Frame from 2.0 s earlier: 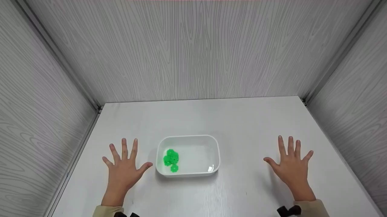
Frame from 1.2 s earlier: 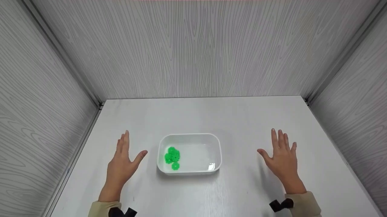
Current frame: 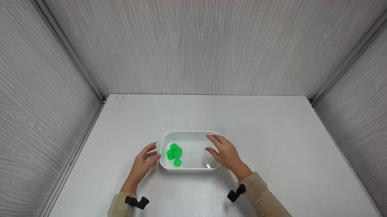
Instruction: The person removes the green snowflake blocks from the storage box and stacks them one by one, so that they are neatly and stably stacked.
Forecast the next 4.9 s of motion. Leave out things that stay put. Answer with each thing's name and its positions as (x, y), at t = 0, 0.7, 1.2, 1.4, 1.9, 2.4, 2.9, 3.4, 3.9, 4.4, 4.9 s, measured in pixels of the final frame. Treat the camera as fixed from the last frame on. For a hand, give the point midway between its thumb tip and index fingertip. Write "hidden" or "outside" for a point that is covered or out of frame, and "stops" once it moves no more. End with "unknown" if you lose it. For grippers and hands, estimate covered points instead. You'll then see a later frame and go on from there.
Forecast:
green snowflake block: hidden hidden hidden hidden (180, 152) (179, 153) (180, 153) (180, 150) (182, 148) (186, 147) (191, 146)
right hand: (203, 139) (184, 141) (177, 147) (177, 149) (175, 152) (174, 152) (174, 151) (175, 147) (177, 146) (180, 145) (186, 144)

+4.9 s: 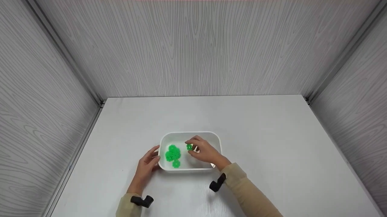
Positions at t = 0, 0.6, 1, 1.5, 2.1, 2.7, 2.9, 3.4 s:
green snowflake block: (189, 147) (196, 148) (202, 148) (214, 147) (227, 151) (242, 155) (246, 155) (253, 158)
right hand: (184, 145) (191, 145) (198, 144) (210, 144) (223, 147) (237, 152) (241, 153) (249, 154)

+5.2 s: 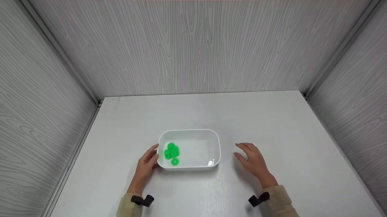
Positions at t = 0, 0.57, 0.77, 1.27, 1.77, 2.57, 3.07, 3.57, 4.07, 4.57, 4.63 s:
right hand: (233, 146) (213, 143) (206, 143) (188, 143) (177, 144) (172, 149) (172, 150) (172, 151) (174, 149) (177, 147) (179, 148)

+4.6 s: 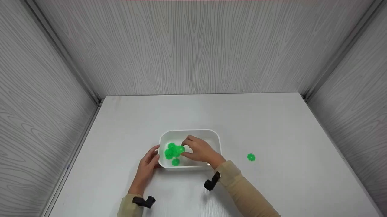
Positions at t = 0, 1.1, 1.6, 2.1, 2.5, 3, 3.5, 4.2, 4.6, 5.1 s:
green snowflake block: (181, 149) (209, 144) (225, 142) (240, 146) (250, 149) (253, 155) stops
right hand: (180, 147) (207, 142) (224, 141) (238, 145) (247, 148) (251, 153) (249, 154) (248, 149) (239, 144) (223, 140)

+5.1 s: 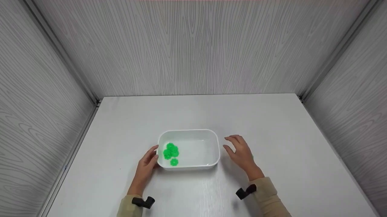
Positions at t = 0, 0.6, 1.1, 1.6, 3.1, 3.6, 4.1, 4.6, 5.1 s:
right hand: (222, 139) (202, 138) (185, 142) (174, 143) (172, 150) (173, 150) (173, 151) (172, 152) (173, 149)

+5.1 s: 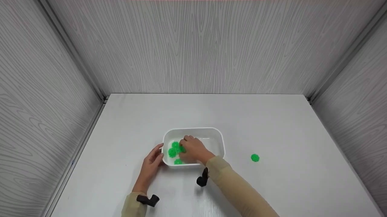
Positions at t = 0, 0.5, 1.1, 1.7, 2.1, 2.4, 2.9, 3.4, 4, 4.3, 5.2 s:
green snowflake block: (182, 149) (181, 147) (190, 143) (204, 143) (217, 144) (229, 147) (250, 152) (257, 157) stops
right hand: (178, 147) (178, 145) (187, 141) (201, 140) (214, 141) (226, 144) (246, 149) (253, 153) (252, 154) (252, 152) (214, 141)

